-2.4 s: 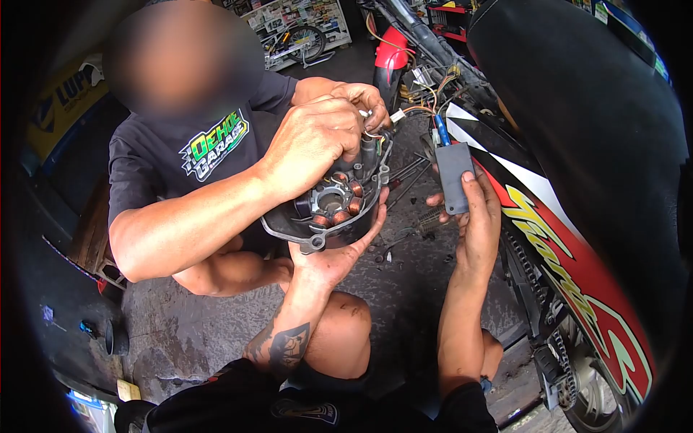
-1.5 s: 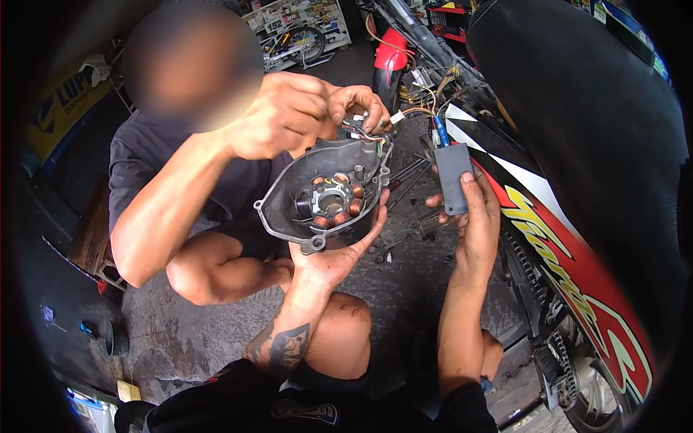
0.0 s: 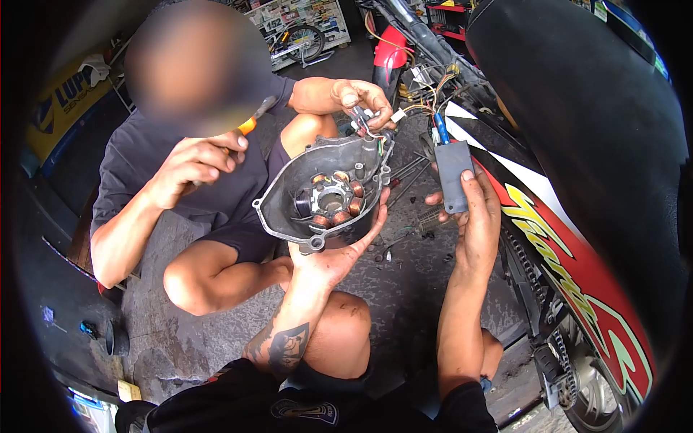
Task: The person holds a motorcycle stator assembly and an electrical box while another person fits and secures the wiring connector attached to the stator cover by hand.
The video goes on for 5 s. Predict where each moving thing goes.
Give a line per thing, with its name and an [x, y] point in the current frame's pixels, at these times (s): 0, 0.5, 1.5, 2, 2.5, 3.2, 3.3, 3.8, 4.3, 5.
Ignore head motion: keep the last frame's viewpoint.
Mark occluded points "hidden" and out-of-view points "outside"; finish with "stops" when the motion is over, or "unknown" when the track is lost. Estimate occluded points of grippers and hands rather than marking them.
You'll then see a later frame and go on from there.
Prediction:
grey stator cover with copper coils: [324, 196] [325, 197] [324, 197] [325, 197] [325, 196] [325, 197] [325, 197] [338, 206] [325, 197] [325, 196]

